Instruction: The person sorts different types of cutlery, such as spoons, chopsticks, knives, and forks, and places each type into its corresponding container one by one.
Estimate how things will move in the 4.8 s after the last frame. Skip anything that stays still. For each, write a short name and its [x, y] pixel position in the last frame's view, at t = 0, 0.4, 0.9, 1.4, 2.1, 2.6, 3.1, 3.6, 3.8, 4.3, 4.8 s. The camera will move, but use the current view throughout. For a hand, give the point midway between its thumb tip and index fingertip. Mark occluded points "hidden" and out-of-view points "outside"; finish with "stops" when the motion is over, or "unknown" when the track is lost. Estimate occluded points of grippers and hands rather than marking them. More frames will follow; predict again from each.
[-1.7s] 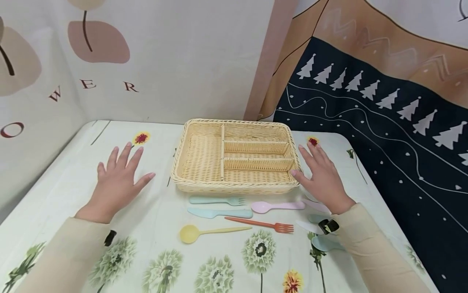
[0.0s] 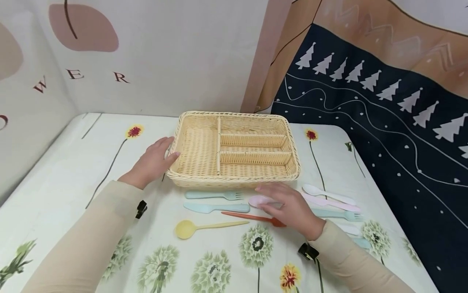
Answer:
orange plastic fork: [254, 217] [254, 217] [253, 217] [253, 217] [253, 215] [253, 199] [254, 180] [253, 167] [250, 166] stops
right hand: [251, 200] [250, 207] [247, 216] [248, 219] [249, 218] [250, 202] [251, 183] [251, 170] [248, 168] stops

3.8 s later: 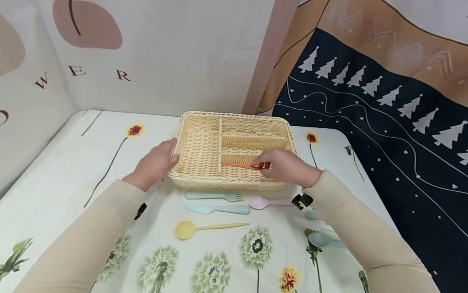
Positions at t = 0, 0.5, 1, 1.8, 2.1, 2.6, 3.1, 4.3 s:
orange plastic fork: [254, 168] [254, 164] [254, 166] [254, 176] [256, 177] [256, 176] [260, 178] [260, 178]
right hand: [250, 170] [246, 164] [248, 166] [247, 175] [248, 177] [247, 176] [244, 163] [219, 183]

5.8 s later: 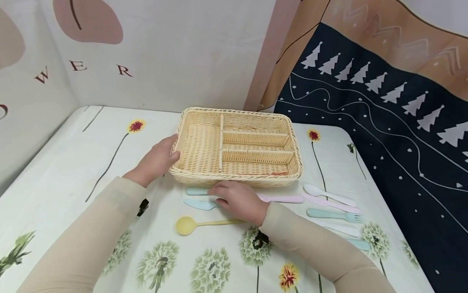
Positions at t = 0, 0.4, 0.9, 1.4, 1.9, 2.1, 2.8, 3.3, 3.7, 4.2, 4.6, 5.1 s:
light teal plastic fork: [208, 191] [208, 192] [210, 193] [213, 195] [215, 197] [215, 197] [227, 177] [241, 161] [250, 161] [256, 164] [255, 167] [254, 170]
right hand: [204, 197] [206, 196] [209, 195] [212, 196] [212, 200] [212, 199] [226, 178] [237, 163] [244, 163] [250, 164] [249, 167] [246, 170]

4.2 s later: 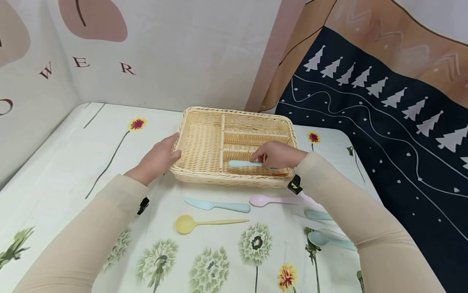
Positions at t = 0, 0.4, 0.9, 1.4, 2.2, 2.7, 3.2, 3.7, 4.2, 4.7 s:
right hand: [250, 164] [249, 167] [247, 171] [246, 172] [247, 164] [257, 151] [283, 150] [300, 154] [310, 167] [314, 183]

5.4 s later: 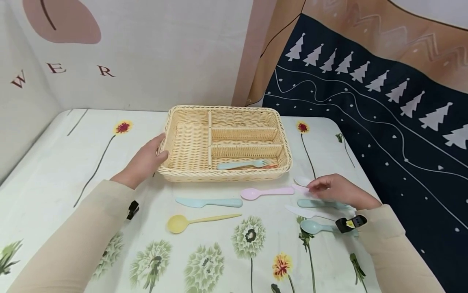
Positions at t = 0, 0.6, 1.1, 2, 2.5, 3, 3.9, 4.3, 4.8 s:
light teal plastic fork: [323, 203] [323, 203] [323, 204] [329, 192] [323, 177] [309, 166] [277, 151] [261, 149] [250, 151]
right hand: [304, 192] [308, 202] [313, 206] [318, 193] [311, 175] [298, 165] [266, 150] [250, 150] [237, 152]

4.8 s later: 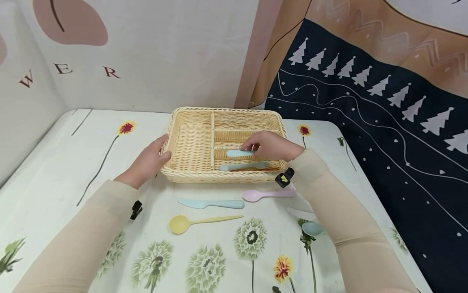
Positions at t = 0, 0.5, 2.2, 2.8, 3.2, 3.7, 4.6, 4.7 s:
light teal plastic fork: [252, 153] [248, 158] [239, 166] stops
right hand: [240, 154] [235, 159] [228, 166] [228, 159] [226, 160] [217, 176] [195, 212] [194, 216]

